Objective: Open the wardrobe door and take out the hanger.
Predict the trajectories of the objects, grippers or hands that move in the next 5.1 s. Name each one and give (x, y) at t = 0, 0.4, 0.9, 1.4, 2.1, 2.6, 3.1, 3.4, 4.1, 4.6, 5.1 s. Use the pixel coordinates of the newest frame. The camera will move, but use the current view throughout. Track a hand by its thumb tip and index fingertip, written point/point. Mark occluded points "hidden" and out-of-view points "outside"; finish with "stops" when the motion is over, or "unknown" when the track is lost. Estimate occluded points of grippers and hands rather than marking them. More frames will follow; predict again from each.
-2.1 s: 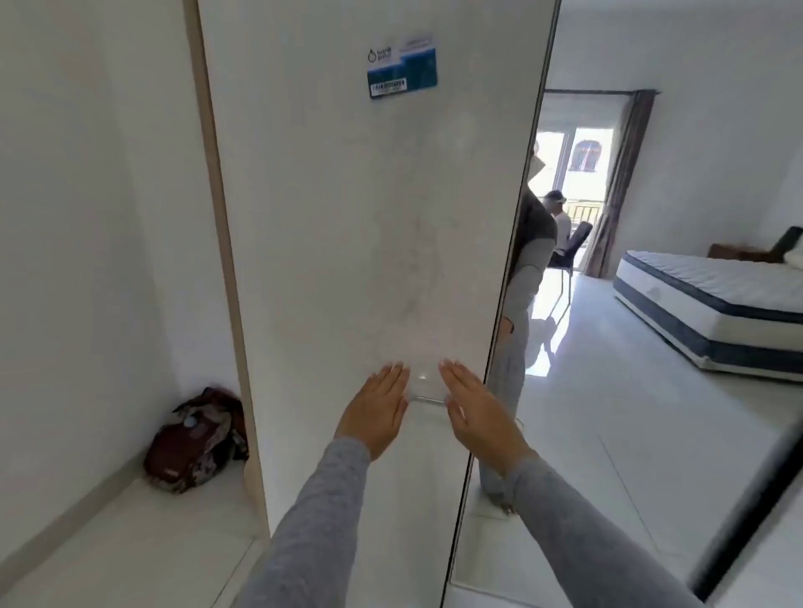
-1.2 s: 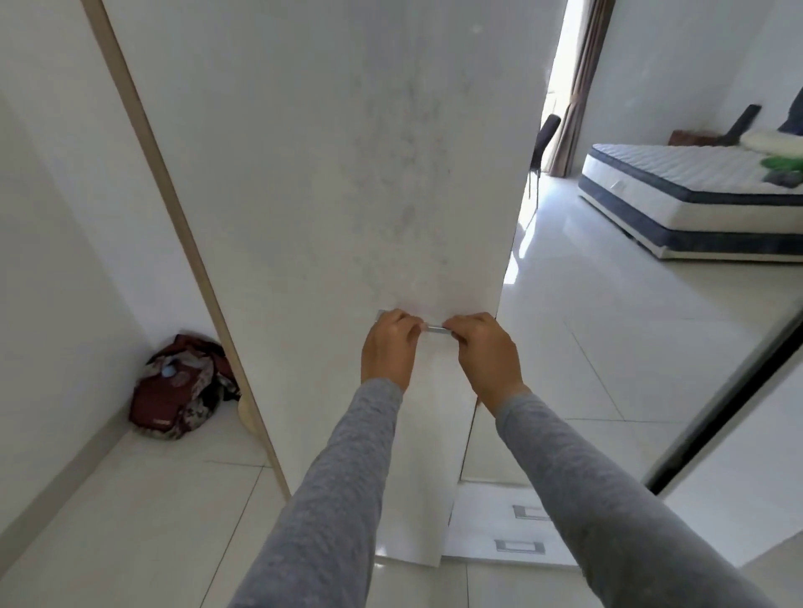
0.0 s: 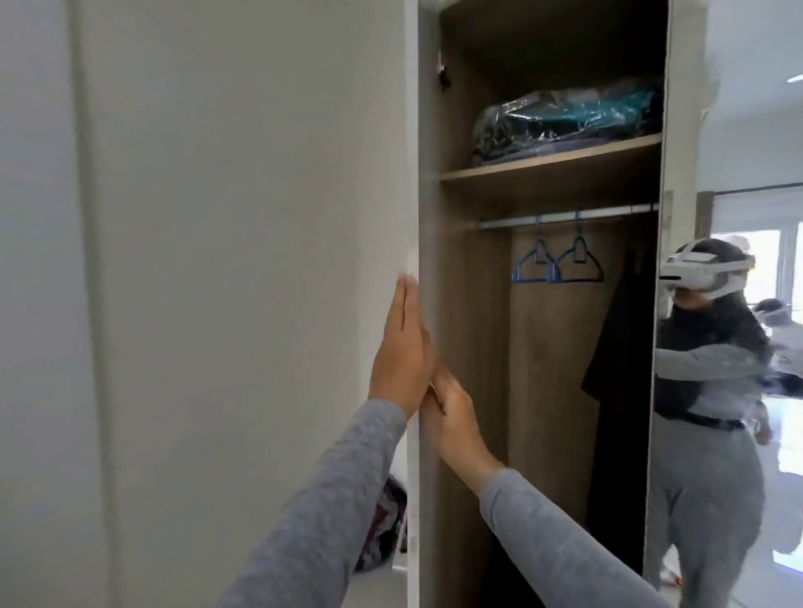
white wardrobe door: (420, 376) (373, 315) (331, 296) (323, 301) (430, 348) stops
mirrored wardrobe door: (734, 351) (734, 351) (734, 351) (734, 351) (734, 351) (734, 351) (636, 309) (637, 322) outside outside outside
left hand: (427, 323)/(413, 277) (326, 284)/(322, 246) (268, 286)/(263, 256) (270, 293)/(260, 264) (408, 337)/(398, 315) (613, 355)/(600, 330) (631, 356)/(632, 341) (646, 375)/(646, 356) outside outside outside
right hand: (417, 379)/(410, 353) (345, 312)/(355, 277) (295, 300)/(300, 267) (294, 315)/(301, 286) (432, 316)/(426, 285) (598, 301)/(595, 277) (627, 308)/(646, 297) (639, 313)/(652, 294) outside unknown

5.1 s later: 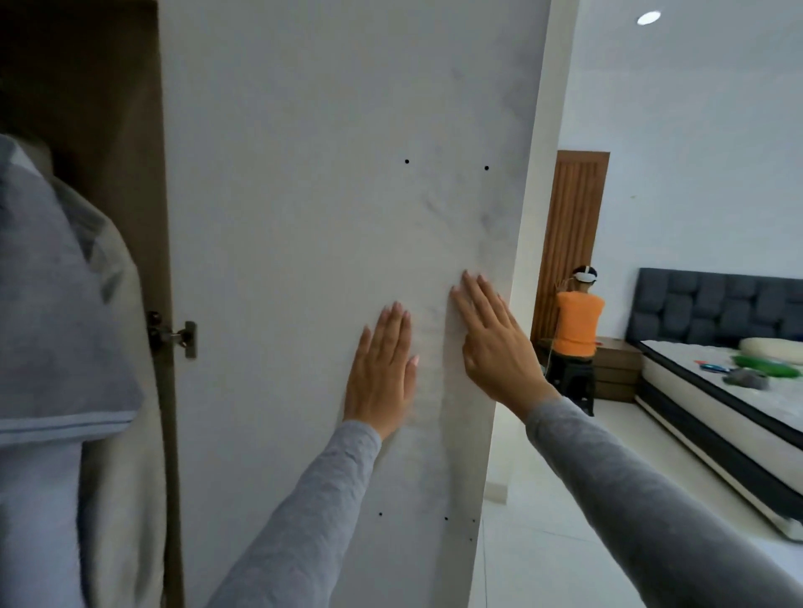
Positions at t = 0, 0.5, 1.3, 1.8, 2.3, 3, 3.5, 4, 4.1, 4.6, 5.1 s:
mirrored wardrobe door: (339, 313) (342, 328) (216, 348) stops
left hand: (412, 357)/(404, 316) (410, 360)/(399, 318) (402, 390)/(372, 334) outside unknown
right hand: (472, 337)/(459, 286) (451, 333)/(453, 290) (444, 370)/(431, 327) (54, 420)/(50, 325) unknown

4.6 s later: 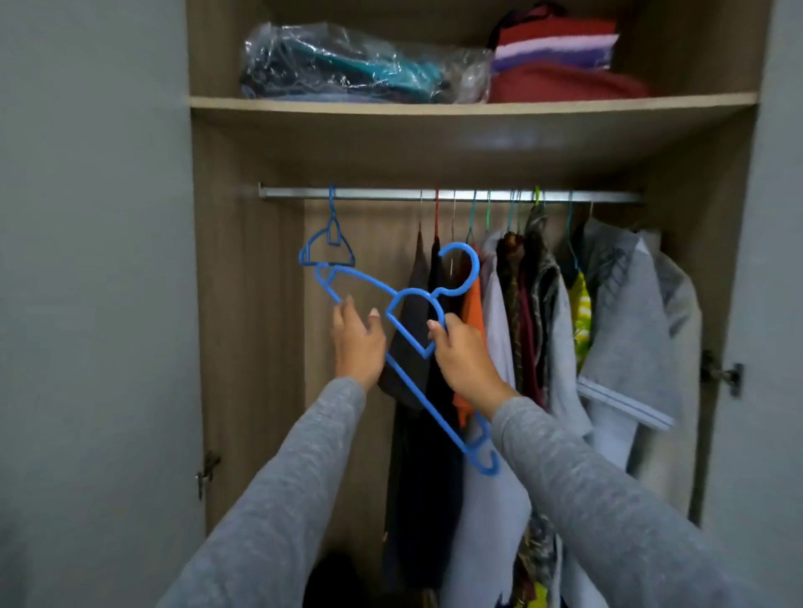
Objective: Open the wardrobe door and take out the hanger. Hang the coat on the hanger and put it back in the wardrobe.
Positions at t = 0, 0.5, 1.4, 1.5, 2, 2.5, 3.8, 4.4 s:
blue plastic hanger: (409, 338) (493, 591) hidden hidden hidden hidden hidden hidden
left hand: (374, 312)/(355, 300) (434, 579)/(418, 564) unknown
right hand: (431, 321)/(434, 343) (522, 538)/(547, 576) unknown

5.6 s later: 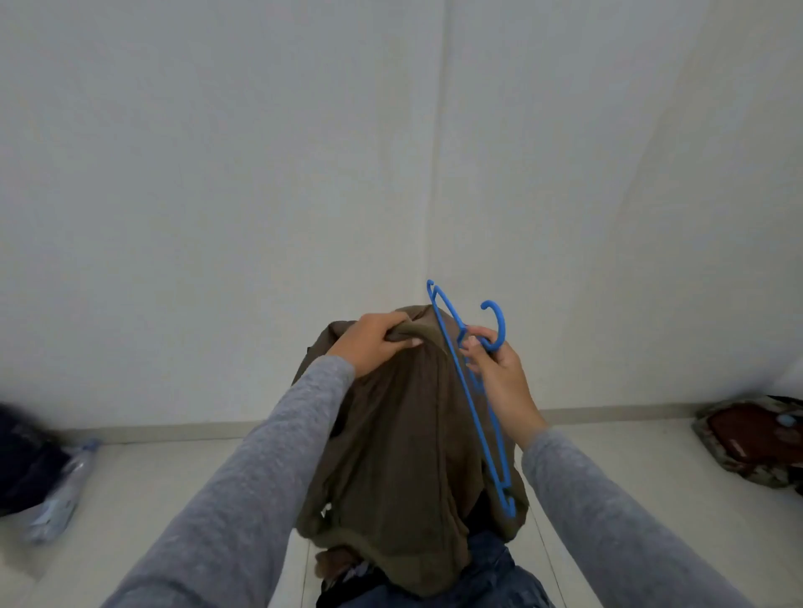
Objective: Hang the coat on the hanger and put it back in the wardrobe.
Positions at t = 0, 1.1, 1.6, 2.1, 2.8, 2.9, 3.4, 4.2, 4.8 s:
blue plastic hanger: (472, 366) (651, 285) outside outside (776, 424) (759, 391) (670, 365) outside (713, 457)
brown jacket with patches: (401, 445) (515, 477) (642, 476) (674, 503) (525, 434) (512, 435) (494, 463) (549, 499) (496, 463)
left hand: (420, 341)/(409, 343) (535, 355)/(539, 361) (722, 419)/(713, 443) (696, 487)/(713, 489) (775, 233)/(717, 271) (764, 236)/(732, 273) (550, 381)/(526, 353) (475, 412)/(484, 429) (549, 172)/(537, 191)
right hand: (469, 337)/(460, 330) (709, 265)/(707, 269) outside outside (736, 383)/(730, 353) (692, 369)/(693, 336) (651, 310)/(631, 308) outside/(798, 355) (692, 414)/(689, 404)

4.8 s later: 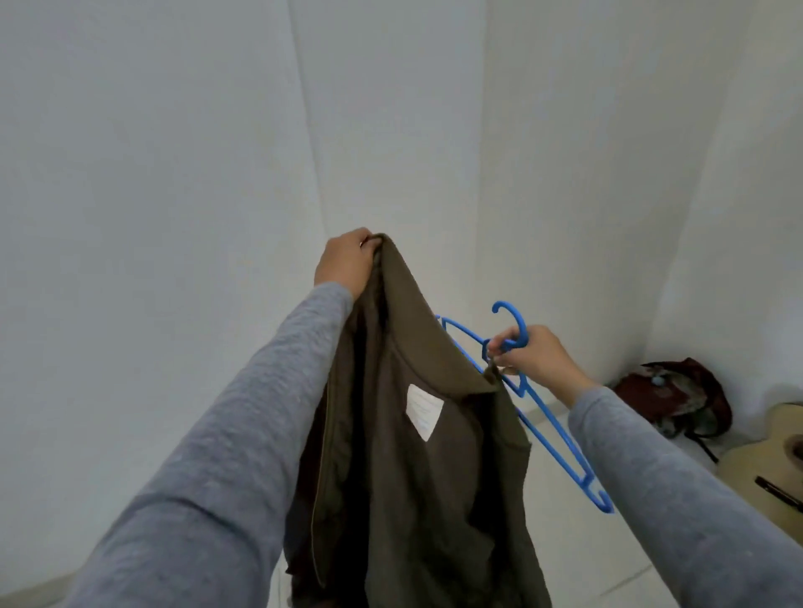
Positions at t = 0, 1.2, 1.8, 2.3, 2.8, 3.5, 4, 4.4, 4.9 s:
blue plastic hanger: (512, 380) (421, 395) (423, 394) (439, 400) (418, 414) (395, 286) (381, 285) (364, 270) (367, 259)
brown jacket with patches: (420, 458) (401, 475) (371, 479) (389, 486) (389, 492) (368, 419) (365, 397) (351, 393) (344, 381)
left hand: (373, 236)/(373, 248) (391, 276)/(392, 284) (343, 352)/(343, 331) (359, 337)/(364, 344) (342, 348)/(361, 341) (282, 253)/(288, 248) (306, 284)/(321, 263) (332, 233)/(323, 248) (328, 216)/(319, 226)
right hand: (497, 359)/(490, 352) (430, 358)/(429, 363) (423, 347)/(414, 355) (423, 352)/(411, 354) (415, 430)/(409, 417) (429, 272)/(439, 286) (401, 280)/(406, 291) (409, 276)/(408, 272) (457, 264)/(466, 259)

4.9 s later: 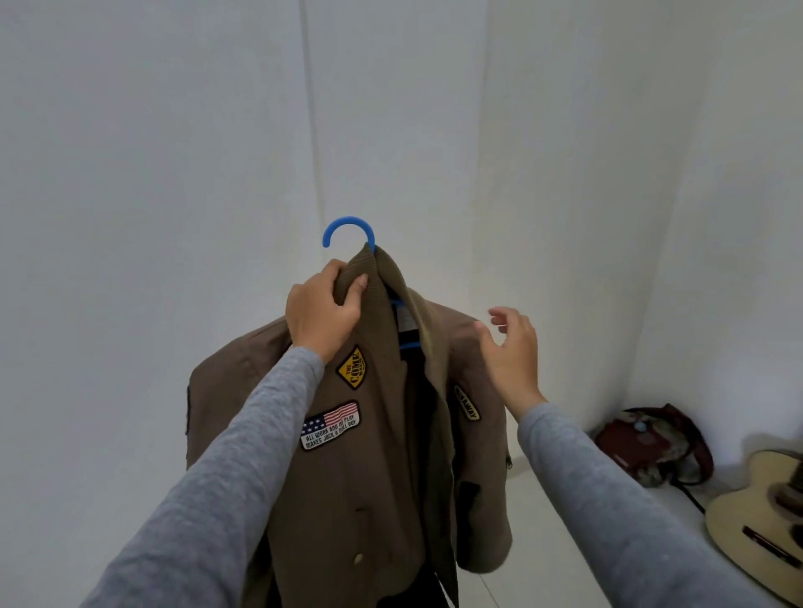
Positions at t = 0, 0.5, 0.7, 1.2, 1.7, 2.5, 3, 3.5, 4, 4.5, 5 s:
blue plastic hanger: (395, 316) (370, 336) (370, 340) (380, 350) (356, 286) (374, 338) (364, 338) (373, 327) (391, 338) (404, 340) (390, 344)
brown jacket with patches: (370, 439) (366, 462) (378, 467) (369, 482) (372, 499) (385, 461) (352, 456) (357, 455) (384, 471) (395, 485) (396, 476)
left hand: (361, 274)/(351, 283) (336, 292)/(325, 307) (339, 294)/(329, 312) (348, 298)/(339, 316) (362, 315)/(351, 334) (338, 280)/(336, 300) (334, 274)/(317, 301) (364, 280)/(344, 304) (315, 328)/(312, 326) (322, 371)/(332, 333) (389, 298)/(386, 322)
right hand: (478, 322)/(484, 317) (496, 326)/(489, 338) (492, 306)/(484, 316) (455, 348)/(443, 354) (407, 317)/(407, 346) (491, 317)/(491, 339) (445, 327)/(448, 349) (388, 306)/(392, 329) (440, 294)/(443, 332) (450, 295)/(455, 331) (442, 290)/(437, 305)

